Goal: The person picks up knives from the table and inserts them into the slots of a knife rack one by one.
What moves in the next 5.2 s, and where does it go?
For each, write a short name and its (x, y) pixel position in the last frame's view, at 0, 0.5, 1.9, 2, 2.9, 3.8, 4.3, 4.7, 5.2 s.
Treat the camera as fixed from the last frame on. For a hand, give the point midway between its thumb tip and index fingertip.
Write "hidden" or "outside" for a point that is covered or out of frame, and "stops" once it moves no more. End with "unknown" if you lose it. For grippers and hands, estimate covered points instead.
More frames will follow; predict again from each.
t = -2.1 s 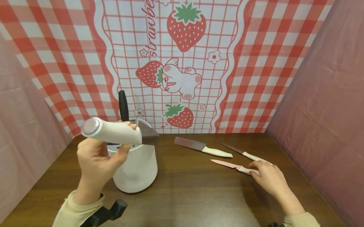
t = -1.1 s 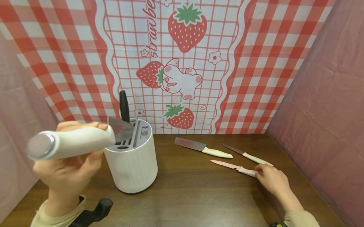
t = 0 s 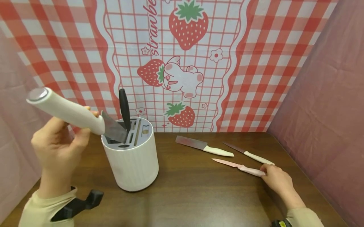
large white-handled knife with steel end cap: (92, 122) (96, 120) (109, 124) (110, 124) (117, 128) (121, 126) stops
small pink knife: (239, 166) (239, 166) (241, 164) (242, 163) (240, 158) (240, 153) (236, 153) (231, 152) (227, 152)
left hand: (93, 118) (98, 116) (115, 124) (115, 124) (122, 129) (125, 128) (126, 127) (126, 128) (122, 126)
right hand: (264, 173) (266, 174) (266, 169) (266, 167) (265, 155) (264, 149) (257, 147) (252, 146) (243, 144)

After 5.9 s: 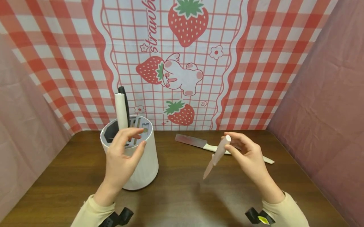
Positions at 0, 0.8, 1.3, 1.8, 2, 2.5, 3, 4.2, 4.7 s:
small pink knife: (217, 157) (208, 159) (199, 158) (193, 158) (192, 159) (190, 161) (189, 161) (172, 156) (163, 151)
left hand: (148, 135) (166, 140) (185, 147) (196, 155) (196, 155) (195, 156) (194, 158) (175, 149) (165, 143)
right hand: (228, 140) (216, 142) (207, 143) (200, 146) (198, 147) (197, 147) (200, 149) (216, 152) (219, 155)

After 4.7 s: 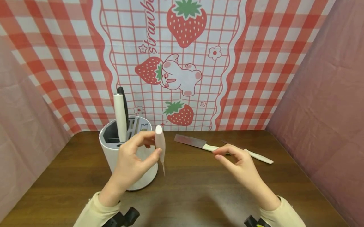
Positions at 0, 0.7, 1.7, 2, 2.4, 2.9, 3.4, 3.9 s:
small pink knife: (162, 151) (150, 142) (129, 124) (125, 121) (117, 116) (119, 114) (121, 114) (123, 115)
left hand: (164, 143) (151, 135) (125, 119) (118, 115) (109, 111) (113, 108) (119, 109) (123, 112)
right hand: (218, 155) (226, 158) (240, 161) (241, 162) (245, 160) (249, 159) (254, 155) (259, 152)

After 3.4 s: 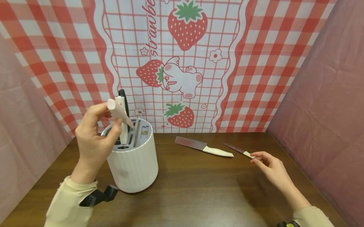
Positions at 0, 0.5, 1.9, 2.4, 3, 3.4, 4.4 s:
small pink knife: (123, 115) (126, 116) (130, 120) (133, 121) (139, 127) stops
left hand: (121, 111) (125, 114) (130, 117) (132, 118) (132, 119) (132, 120) (133, 124)
right hand: (255, 157) (259, 154) (262, 159) (264, 161) stops

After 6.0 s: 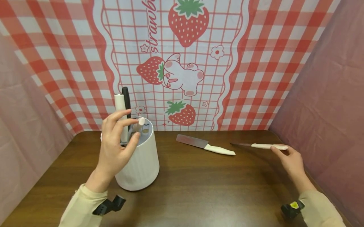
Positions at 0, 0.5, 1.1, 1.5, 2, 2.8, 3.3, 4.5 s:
small cream-handled paring knife: (257, 146) (258, 144) (264, 143) (261, 141) (253, 142) (228, 150) (219, 155) (200, 160)
left hand: (141, 127) (144, 131) (154, 136) (161, 141) (175, 149) (186, 152) (198, 156) (204, 162)
right hand: (277, 147) (275, 141) (275, 134) (272, 131) (261, 132) (234, 137) (223, 144) (203, 150)

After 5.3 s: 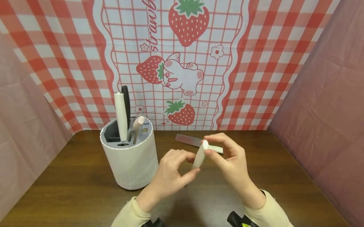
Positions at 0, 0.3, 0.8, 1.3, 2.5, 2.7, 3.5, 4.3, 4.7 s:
small cream-handled paring knife: (197, 163) (194, 164) (187, 162) (174, 158) (136, 146) (129, 145) (101, 132) (110, 133) (114, 133)
left hand: (201, 163) (198, 164) (191, 162) (179, 159) (141, 146) (134, 142) (103, 130) (113, 129) (118, 132)
right hand: (208, 144) (212, 140) (214, 141) (220, 138) (229, 142) (229, 142) (234, 146) (233, 147) (230, 150)

